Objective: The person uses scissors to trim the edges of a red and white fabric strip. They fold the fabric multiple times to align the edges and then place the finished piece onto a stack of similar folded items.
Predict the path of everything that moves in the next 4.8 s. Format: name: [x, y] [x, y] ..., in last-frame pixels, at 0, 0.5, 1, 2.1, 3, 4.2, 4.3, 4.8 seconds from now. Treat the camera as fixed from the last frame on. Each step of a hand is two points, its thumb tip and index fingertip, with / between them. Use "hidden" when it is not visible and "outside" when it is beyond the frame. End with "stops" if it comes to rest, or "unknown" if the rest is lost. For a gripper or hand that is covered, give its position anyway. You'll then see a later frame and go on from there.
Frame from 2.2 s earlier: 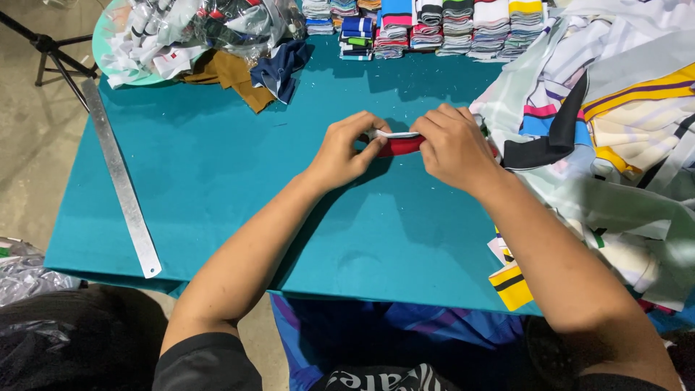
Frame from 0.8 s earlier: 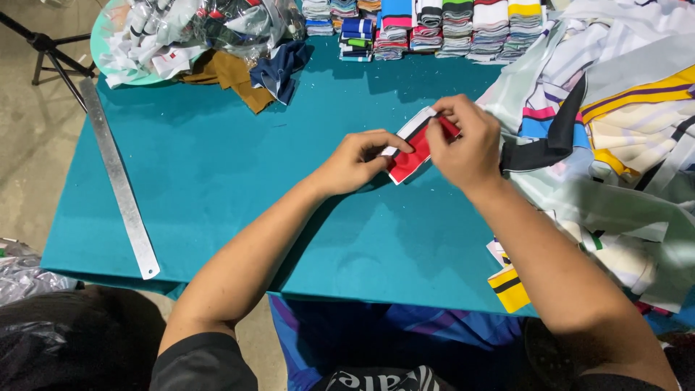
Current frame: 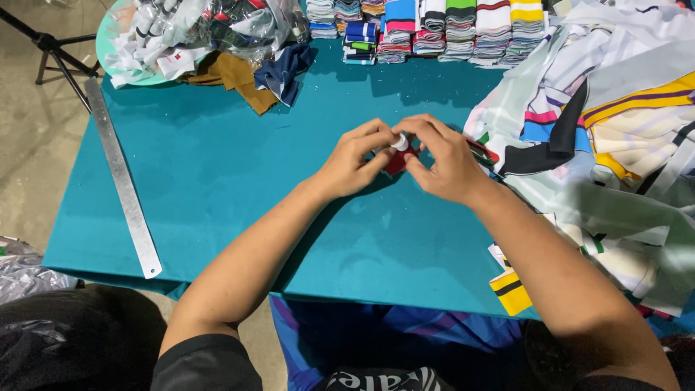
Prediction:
red and white fabric strip: [399, 154] [400, 160] [401, 155] [400, 153] [408, 147] [406, 127] [405, 135] [397, 141]
left hand: [389, 144]/[399, 153] [391, 149]/[402, 154] [398, 151]/[406, 148] [397, 152]/[409, 136] [394, 140]/[401, 142] [382, 129]/[386, 116] [382, 137]/[385, 122] [385, 140]/[390, 142]
right hand: [411, 148]/[394, 133] [405, 149]/[403, 153] [412, 148]/[414, 150] [407, 146]/[409, 150] [411, 138]/[409, 142] [438, 115]/[438, 114] [440, 118]/[440, 115] [379, 166]/[392, 150]

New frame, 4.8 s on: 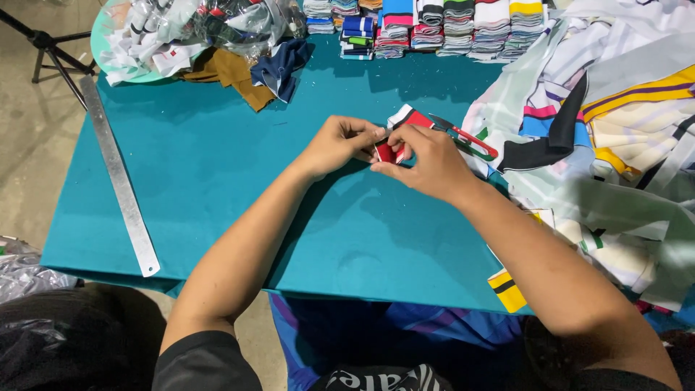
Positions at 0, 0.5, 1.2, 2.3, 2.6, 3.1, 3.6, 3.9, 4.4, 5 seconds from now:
red and white fabric strip: [396, 137] [400, 136] [396, 145] [400, 139] [422, 111] [417, 93] [404, 90] stops
left hand: [384, 136]/[390, 138] [387, 144]/[393, 129] [397, 138]/[403, 129] [387, 145]/[388, 123] [375, 146]/[380, 130] [353, 102]/[352, 99] [322, 86]/[325, 94] [319, 86]/[323, 93] [316, 89]/[323, 91] [322, 89]/[328, 87]
right hand: [378, 162]/[392, 147] [399, 140]/[394, 148] [405, 139]/[399, 151] [417, 116]/[415, 122] [483, 76]/[476, 88] [502, 67]/[499, 63] [485, 74]/[489, 74] stops

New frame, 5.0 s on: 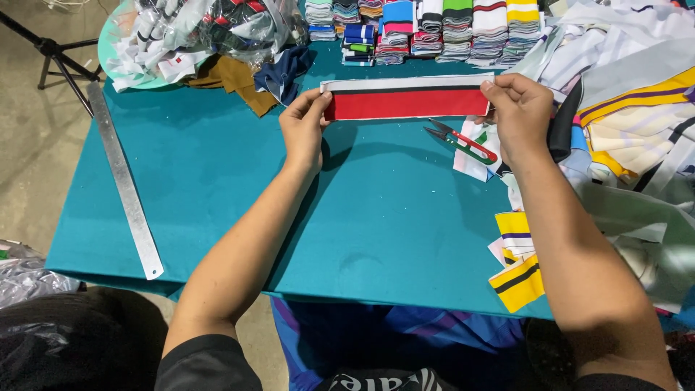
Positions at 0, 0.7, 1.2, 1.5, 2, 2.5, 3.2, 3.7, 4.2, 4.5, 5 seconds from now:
red and white fabric strip: [407, 98] [403, 131] [402, 133] [402, 133] [403, 124] [400, 124] [405, 148] [405, 148] [408, 145] [410, 146] [415, 143]
left hand: [324, 94]/[330, 92] [394, 134]/[395, 128] [393, 135]/[396, 128] [391, 135]/[396, 127] [399, 143]/[392, 124] [393, 137]/[397, 126] [394, 144]/[404, 130] [394, 147]/[405, 134] [389, 142]/[402, 138] [387, 143]/[400, 138] [385, 147]/[398, 124]
right hand: [483, 82]/[485, 79] [413, 129]/[414, 127] [403, 134]/[404, 135] [402, 135]/[404, 136] [413, 139]/[396, 130] [413, 139]/[403, 128] [426, 142]/[417, 141] [429, 142]/[417, 141] [435, 138]/[425, 136] [434, 141]/[425, 138] [447, 127]/[434, 126]

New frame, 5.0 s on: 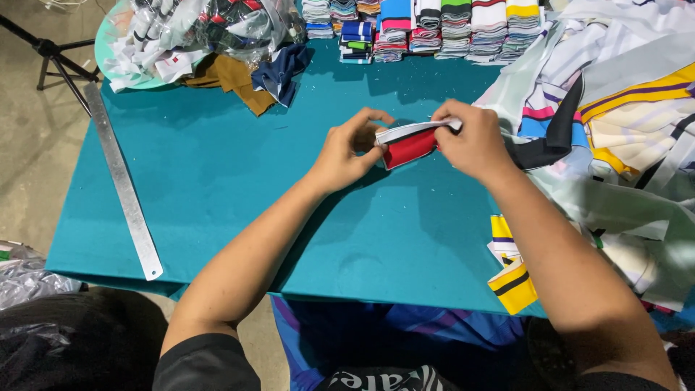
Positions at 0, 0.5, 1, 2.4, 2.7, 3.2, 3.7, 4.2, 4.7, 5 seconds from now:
red and white fabric strip: [414, 142] [417, 150] [393, 165] [405, 150] [410, 152] [405, 150] stops
left hand: [384, 147]/[396, 124] [395, 160]/[407, 159] [397, 143]/[402, 155] [399, 155]/[408, 150] [400, 160]/[411, 158] [396, 152]/[402, 146] [395, 149]/[402, 130] [393, 150]/[401, 139] [394, 153]/[398, 143] [399, 159]/[399, 148]
right hand: [446, 126]/[433, 126] [446, 123]/[436, 118] [401, 149]/[391, 145] [430, 140]/[407, 125] [412, 157]/[405, 143] [413, 147]/[416, 149] [414, 144]/[414, 141] [414, 146]/[407, 136] [412, 153]/[410, 144] [414, 145]/[412, 143]

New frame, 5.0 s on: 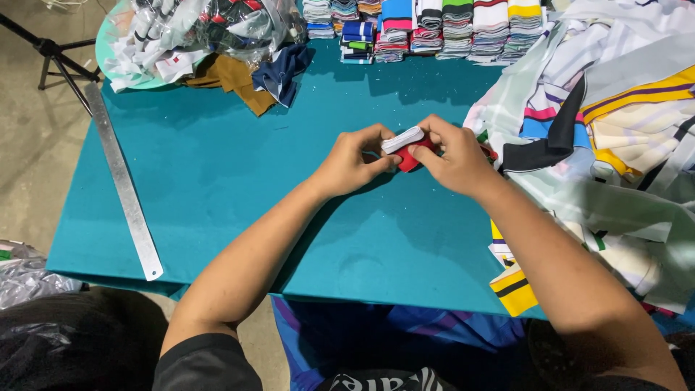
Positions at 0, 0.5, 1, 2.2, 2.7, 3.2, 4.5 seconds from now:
left hand: [400, 160]/[399, 149] [398, 157]/[400, 147] [392, 144]/[395, 141] [394, 142]/[394, 136] [394, 141]/[395, 137] [391, 140]/[393, 137] [385, 129]/[391, 145]
right hand: [414, 146]/[413, 144] [412, 141]/[408, 135] [398, 155]/[396, 149] [396, 161]/[395, 152] [396, 161]/[395, 150] [402, 151]/[397, 146] [409, 135]/[405, 135]

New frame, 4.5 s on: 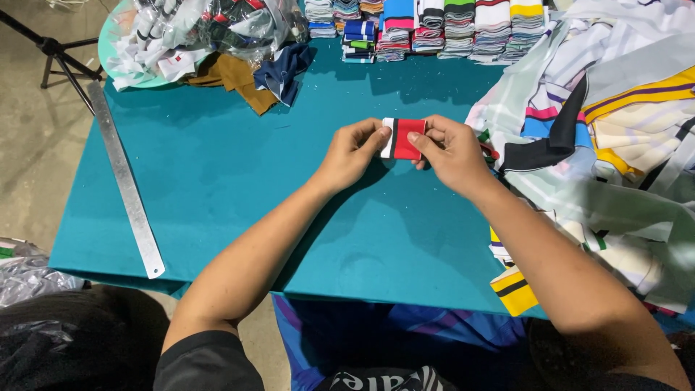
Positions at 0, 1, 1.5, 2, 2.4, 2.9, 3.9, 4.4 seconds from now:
left hand: [387, 128]/[393, 144] [382, 136]/[390, 132] [384, 140]/[389, 126] [387, 140]/[397, 127] [391, 135]/[396, 133] [393, 136]/[400, 142] stops

